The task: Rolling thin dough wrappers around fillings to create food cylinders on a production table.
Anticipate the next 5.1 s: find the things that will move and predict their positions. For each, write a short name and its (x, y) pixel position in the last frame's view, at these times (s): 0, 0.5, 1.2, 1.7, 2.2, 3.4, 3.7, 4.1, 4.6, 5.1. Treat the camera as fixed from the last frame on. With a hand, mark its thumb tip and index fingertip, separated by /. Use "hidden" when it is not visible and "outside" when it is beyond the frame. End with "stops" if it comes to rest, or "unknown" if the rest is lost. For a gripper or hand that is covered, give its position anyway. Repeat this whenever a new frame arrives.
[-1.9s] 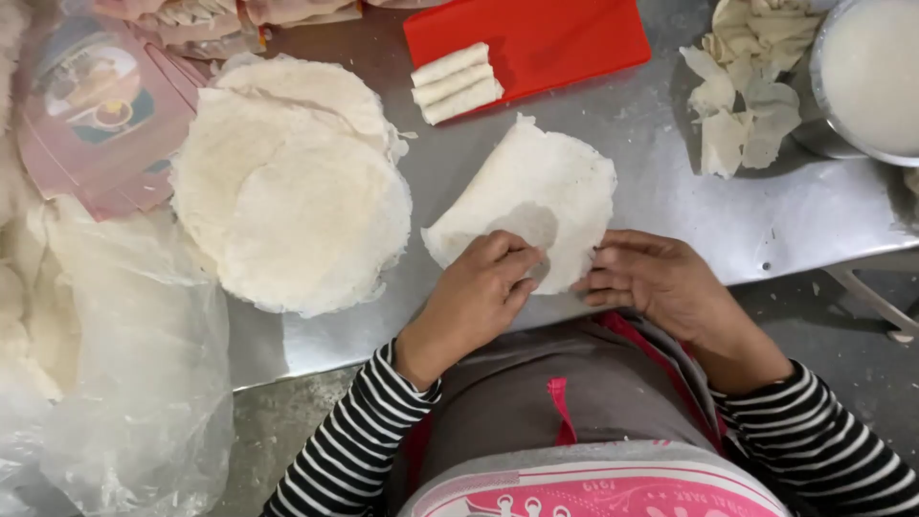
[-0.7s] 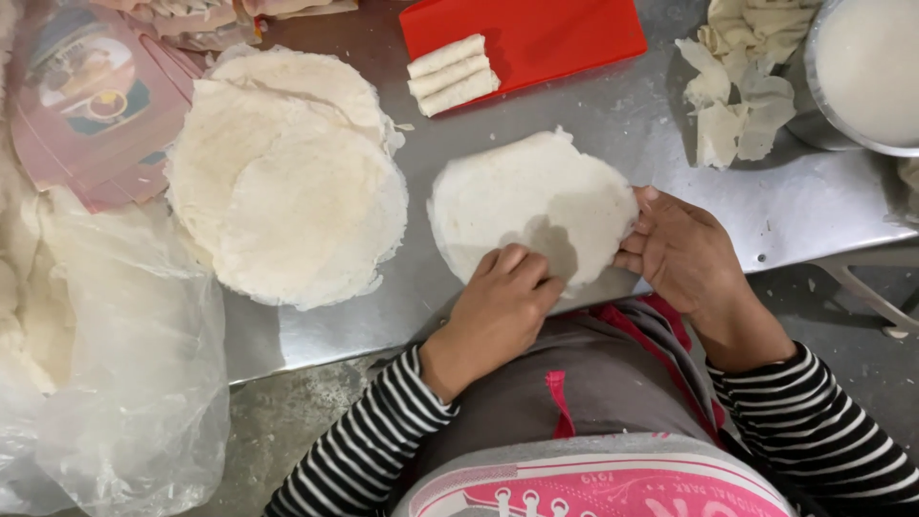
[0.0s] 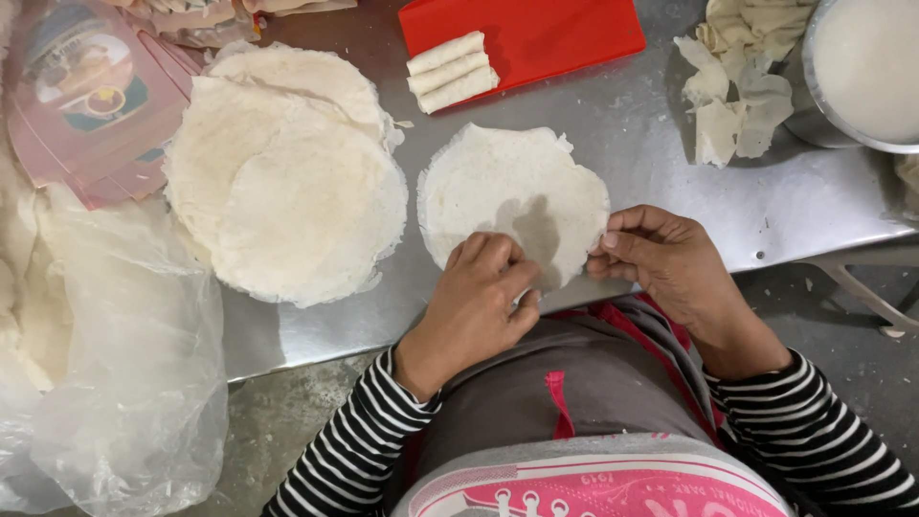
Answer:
thin dough wrapper (spring roll): (513, 205) (504, 201) (551, 258) (508, 201) (516, 200) (483, 201) (488, 201) (486, 188) (510, 203) (532, 222)
left hand: (532, 292)/(532, 278) (577, 245)/(565, 196) (497, 200)/(519, 170) (412, 188)/(405, 161) (499, 223)/(465, 159) (537, 242)/(532, 201) (524, 234)/(519, 195) (528, 234)/(540, 212) (542, 239)/(565, 219) (529, 216)/(533, 190)
right hand: (604, 238)/(603, 228) (582, 238)/(573, 228) (624, 258)/(609, 230) (628, 205)/(596, 198) (618, 213)/(593, 207) (550, 261)/(561, 228) (576, 234)/(576, 223) (570, 246)/(581, 186) (552, 246)/(564, 208) (575, 220)/(571, 202)

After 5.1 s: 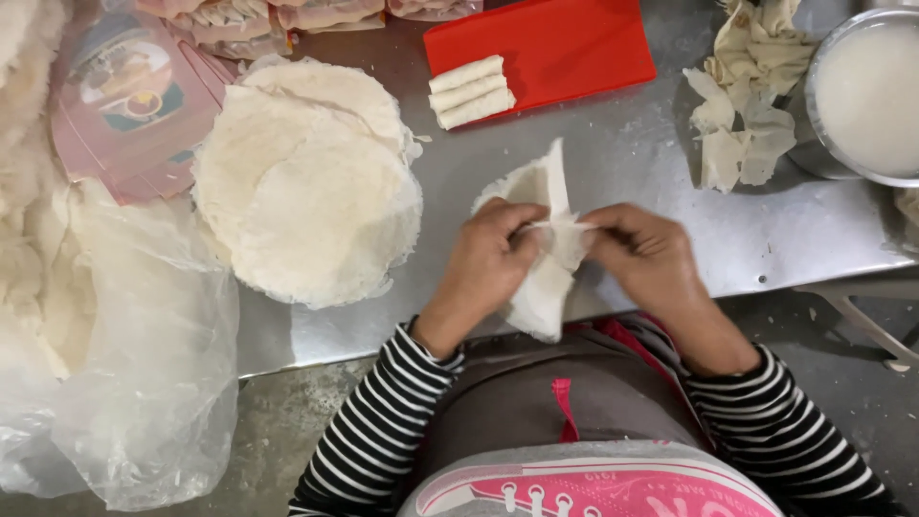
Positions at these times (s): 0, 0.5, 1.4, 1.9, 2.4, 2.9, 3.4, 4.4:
thin dough wrapper (spring roll): (543, 237) (557, 259) (557, 274) (561, 268) (569, 273) (551, 288) (580, 280) (560, 219)
left hand: (540, 231)/(545, 207) (545, 247)/(549, 216) (523, 234)/(535, 207) (599, 267)/(561, 210) (563, 257)/(561, 249) (552, 274)/(540, 269) (592, 307)/(553, 236) (538, 198)/(530, 168)
right hand: (583, 237)/(580, 219) (596, 219)/(592, 194) (600, 233)/(588, 217) (585, 241)/(574, 224) (562, 288)/(578, 226) (562, 270)/(549, 247) (591, 268)/(583, 253) (584, 186)/(580, 168)

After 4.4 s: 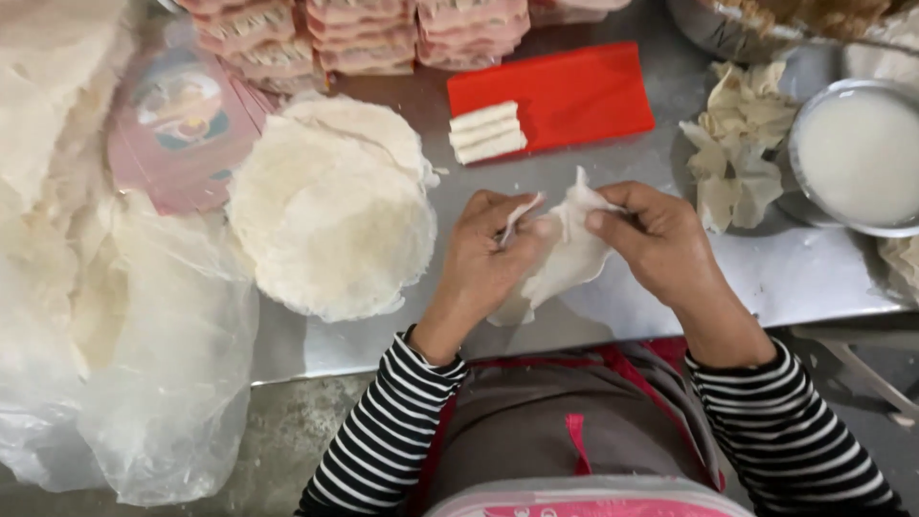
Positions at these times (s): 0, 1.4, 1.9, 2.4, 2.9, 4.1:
thin dough wrapper (spring roll): (566, 247) (550, 239) (572, 244) (586, 244) (589, 244) (581, 226)
left hand: (546, 227)/(539, 199) (541, 198)/(539, 199) (553, 209)/(559, 230) (544, 211)/(558, 210) (517, 202)/(530, 195) (527, 245)/(525, 199)
right hand: (588, 219)/(585, 202) (570, 239)/(575, 204) (594, 213)/(597, 199) (601, 208)/(614, 207) (619, 211)/(624, 201) (633, 206)/(648, 178)

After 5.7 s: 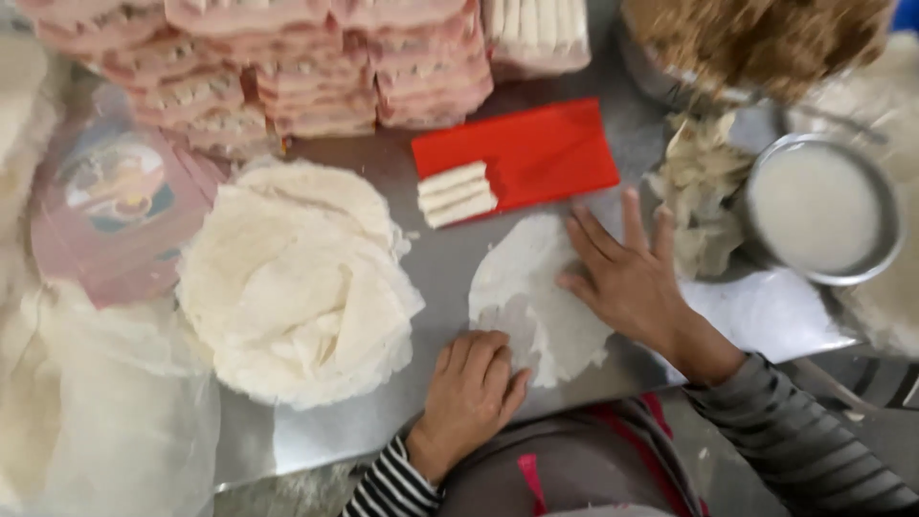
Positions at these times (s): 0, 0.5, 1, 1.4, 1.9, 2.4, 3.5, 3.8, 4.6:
thin dough wrapper (spring roll): (540, 297) (540, 297) (540, 297) (540, 297) (540, 297) (540, 297) (543, 267) (548, 275) (537, 304)
metal fork: (833, 119) (804, 88) (786, 68) (598, 312) (599, 313) hidden hidden hidden hidden
left hand: (531, 371)/(508, 361) (536, 371)/(520, 330) (525, 370)/(508, 333) (560, 340)/(557, 305) (558, 356)/(550, 302) (515, 356)/(513, 344) (506, 320)/(512, 306) (477, 313)/(494, 298) (552, 371)/(558, 337)
right hand: (562, 282)/(571, 224) (888, 32)/(884, 64) (891, 51)/(867, 63) (660, 299)/(620, 295) (652, 301)/(617, 293) (771, 168)/(740, 174) (580, 302)/(579, 294) (648, 293)/(631, 307) (568, 374)/(547, 305)

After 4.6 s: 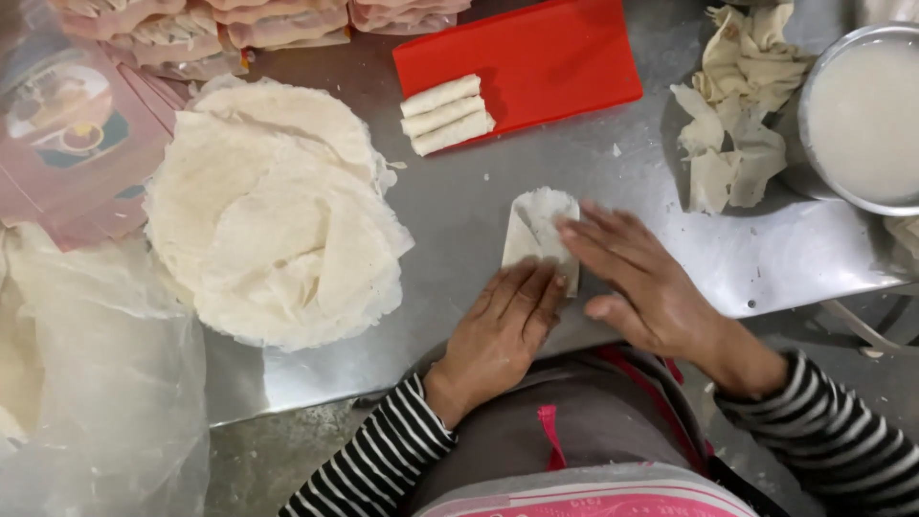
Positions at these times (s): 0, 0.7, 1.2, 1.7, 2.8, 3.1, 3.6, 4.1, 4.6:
thin dough wrapper (spring roll): (543, 240) (531, 244) (540, 244) (545, 238) (559, 188) (546, 201) (532, 226) (527, 225) (452, 93)
left hand: (557, 313)/(565, 276) (554, 319)/(563, 282) (569, 337)/(559, 268) (533, 288)/(538, 263) (539, 203)/(542, 177) (529, 204)/(528, 173) (524, 222)/(524, 195) (514, 224)/(503, 197) (413, 129)/(403, 60)
right hand: (574, 317)/(554, 241) (534, 268)/(506, 206) (587, 283)/(594, 197) (568, 260)/(565, 244) (565, 201)/(565, 184) (576, 208)/(571, 169) (531, 251)/(529, 200) (529, 231)/(516, 206) (504, 90)/(485, 72)

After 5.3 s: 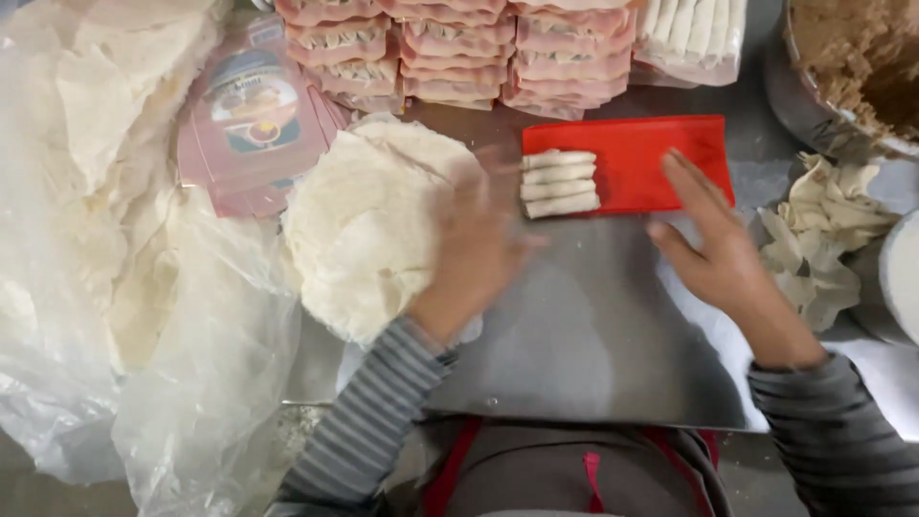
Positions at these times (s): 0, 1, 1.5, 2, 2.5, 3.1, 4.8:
thin torn dough wrapper: (424, 266) (600, 385) (621, 325) (686, 316) (627, 312) (613, 303) (613, 303)
left hand: (530, 236)/(503, 168) (612, 338)/(611, 328) (557, 341)/(555, 321) (648, 316)/(647, 304) (591, 272)/(575, 239) (610, 433)/(612, 350) (607, 415)/(581, 329)
right hand: (655, 227)/(669, 161) (643, 409)/(617, 366) (743, 343)/(741, 320) (688, 342)/(697, 303) (701, 312)/(716, 276) (889, 301)/(916, 263) (657, 326)/(639, 304)

